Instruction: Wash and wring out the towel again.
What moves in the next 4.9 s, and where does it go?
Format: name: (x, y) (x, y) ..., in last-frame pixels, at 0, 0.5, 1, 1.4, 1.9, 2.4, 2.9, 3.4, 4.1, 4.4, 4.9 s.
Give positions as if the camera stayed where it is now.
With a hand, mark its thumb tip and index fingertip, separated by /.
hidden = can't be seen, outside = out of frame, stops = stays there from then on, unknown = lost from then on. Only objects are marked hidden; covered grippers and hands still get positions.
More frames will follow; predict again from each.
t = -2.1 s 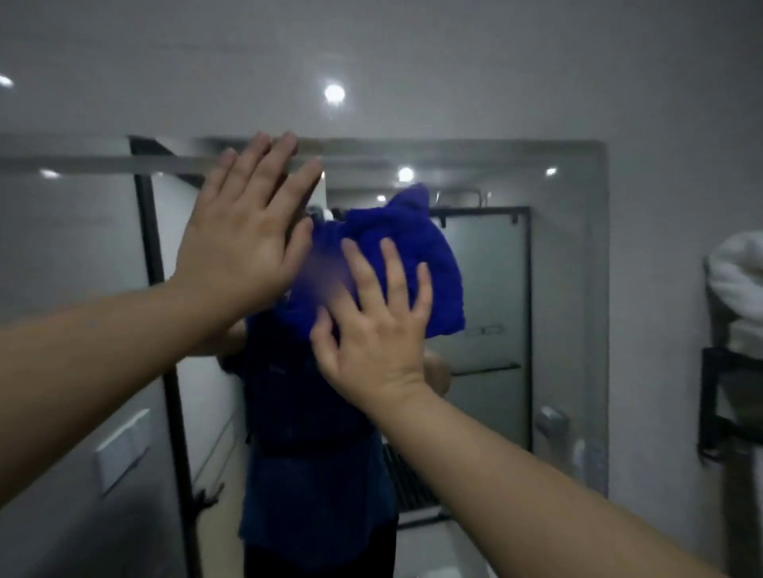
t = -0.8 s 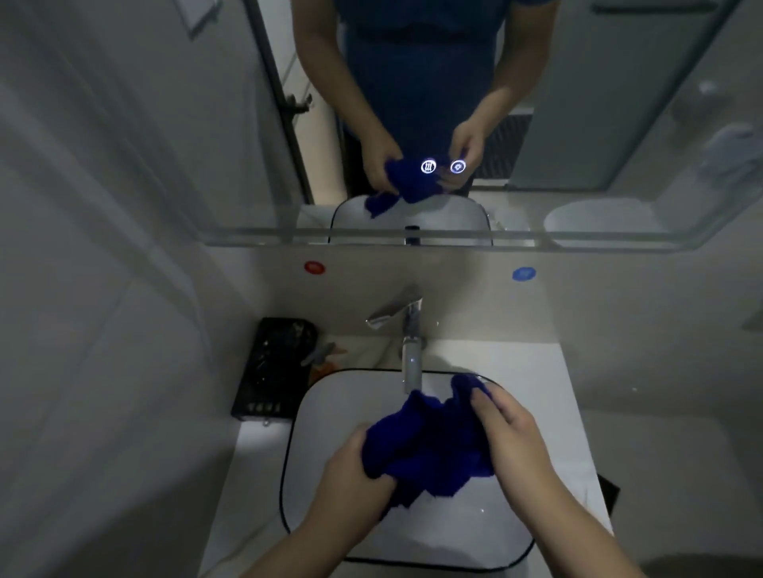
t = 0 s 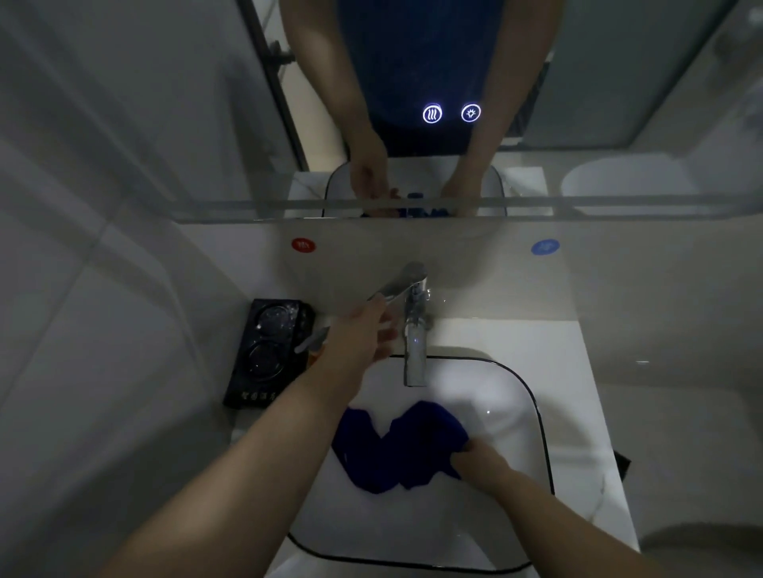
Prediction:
blue towel: (399, 448) (402, 449) (422, 427) (397, 406) (418, 423) (409, 418) (400, 420) (393, 445) (416, 419) (411, 473) (397, 506)
left hand: (381, 299)/(390, 313) (364, 326)/(385, 331) (409, 416)/(404, 414) (409, 376)/(412, 396) (427, 413)/(413, 405) (389, 413)/(395, 401) (370, 285)/(379, 299) (411, 491)/(385, 418) (397, 486)/(407, 446) (394, 417)/(444, 465) (405, 508)/(414, 509)
right hand: (457, 467)/(458, 471) (449, 468)/(449, 469) (450, 437)/(449, 440) (411, 399)/(408, 393) (415, 385)/(409, 401) (442, 403)/(437, 413) (435, 421)/(438, 433) (418, 449)/(433, 470) (466, 355)/(485, 376) (396, 525)/(393, 504) (455, 531)/(433, 451)

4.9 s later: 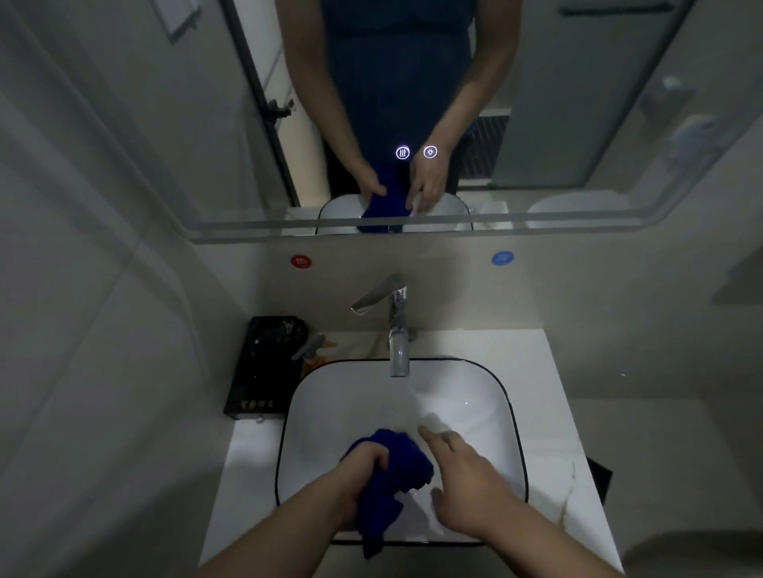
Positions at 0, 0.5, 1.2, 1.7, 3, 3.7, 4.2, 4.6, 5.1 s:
blue towel: (387, 479) (396, 458) (394, 439) (379, 448) (402, 441) (396, 459) (411, 437) (406, 424) (421, 418)
left hand: (394, 477)/(402, 483) (410, 494)/(396, 457) (404, 417)/(415, 430) (400, 455)/(403, 453) (401, 453)/(389, 434) (438, 465)/(427, 467) (414, 456)/(406, 452) (400, 417)/(398, 396) (407, 410)/(414, 389)
right hand: (438, 495)/(417, 430) (433, 455)/(407, 441) (400, 436)/(390, 412) (443, 445)/(420, 424) (419, 465)/(423, 455) (425, 454)/(402, 398) (432, 435)/(422, 419) (405, 442)/(416, 435) (418, 449)/(427, 443)

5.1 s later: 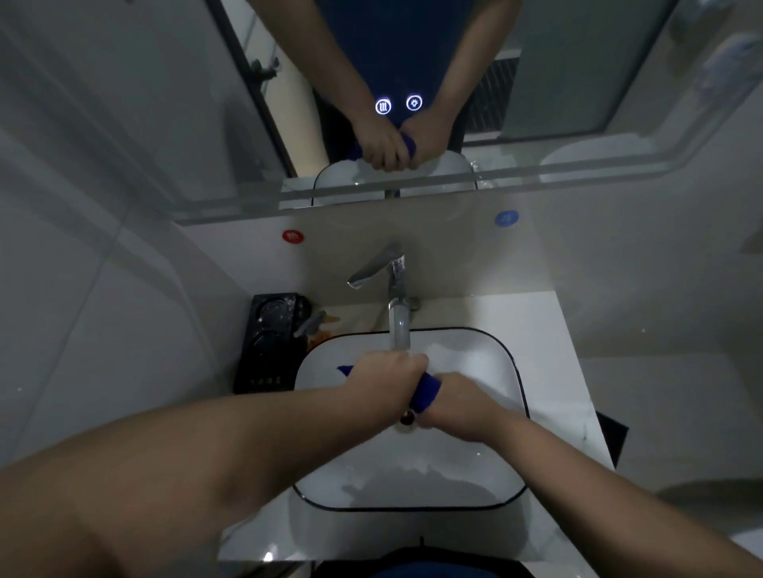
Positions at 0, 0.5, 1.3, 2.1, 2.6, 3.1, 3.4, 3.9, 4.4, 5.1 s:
blue towel: (422, 391) (413, 400) (399, 412) (390, 411) (399, 435) (393, 431) (396, 417) (373, 387) (383, 438) (360, 345)
left hand: (408, 384)/(415, 363) (403, 394)/(406, 368) (393, 399)/(375, 371) (418, 413)/(420, 404) (356, 451)/(370, 446) (431, 411)/(429, 409) (423, 407)/(417, 397) (368, 417)/(366, 374) (362, 420)/(352, 359) (180, 223)/(197, 260)
right hand: (419, 422)/(428, 416) (409, 442)/(411, 429) (421, 434)/(426, 434) (369, 392)/(371, 362) (346, 385)/(353, 380) (376, 340)/(398, 363) (397, 316)/(422, 334) (423, 353)/(409, 368) (342, 308)/(327, 331) (442, 275)/(458, 256)

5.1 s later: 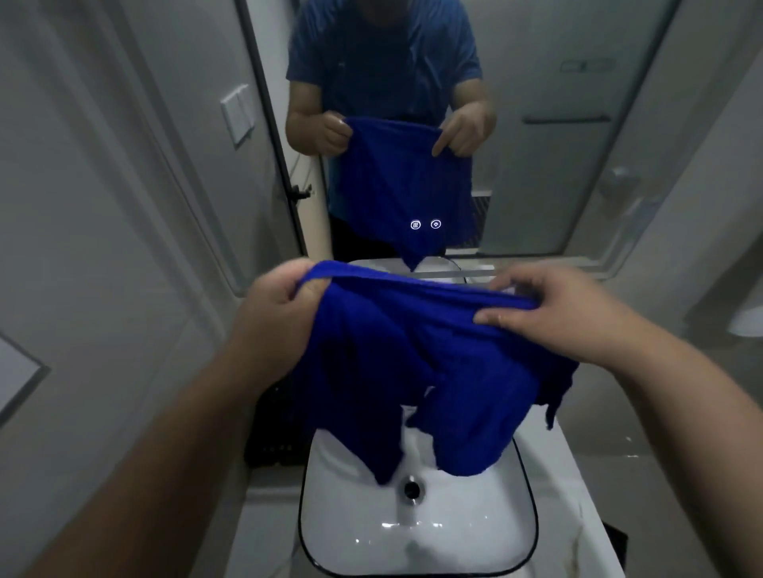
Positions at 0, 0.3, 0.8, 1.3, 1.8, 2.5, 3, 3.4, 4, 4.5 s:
blue towel: (423, 358) (395, 337) (376, 341) (466, 364) (470, 379) (466, 414) (428, 446) (433, 421) (389, 434) (371, 412)
left hand: (321, 277)/(330, 299) (361, 241)/(362, 270) (260, 187)/(281, 211) (323, 338)/(292, 352) (304, 431)/(296, 452) (344, 414)/(343, 421) (426, 376)/(446, 376) (414, 381)/(426, 386) (374, 386)/(397, 395) (335, 327)/(369, 338)
right hand: (473, 316)/(481, 306) (479, 404)/(471, 404) (488, 427)/(509, 456) (636, 252)/(625, 270) (642, 242)/(636, 241) (583, 271)/(589, 236) (424, 365)/(426, 310) (450, 346)/(460, 299) (451, 396)/(423, 365) (418, 471)/(407, 448)

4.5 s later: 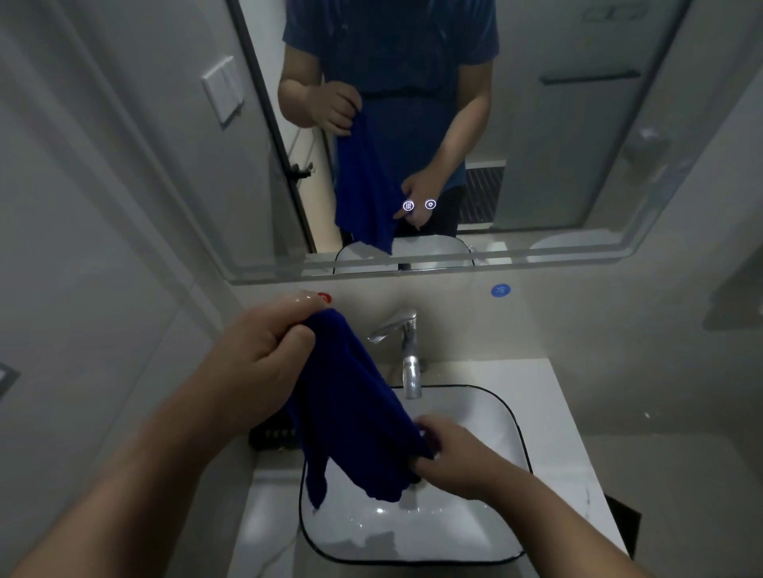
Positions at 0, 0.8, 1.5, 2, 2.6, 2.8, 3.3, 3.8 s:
blue towel: (354, 411) (378, 395) (393, 437) (418, 405) (454, 429) (435, 383) (455, 407) (463, 418)
left hand: (303, 328)/(340, 340) (260, 344)/(268, 343) (394, 377)/(405, 368) (352, 345)/(361, 330) (476, 350)/(475, 349) (463, 305)/(465, 314) (367, 329)/(366, 353) (459, 386)/(455, 383)
right hand: (409, 467)/(400, 441) (505, 353)/(510, 357) (454, 397)/(408, 382) (466, 338)/(453, 332) (464, 403)/(451, 377) (445, 448)/(435, 439) (543, 379)/(531, 386) (509, 399)/(477, 381)

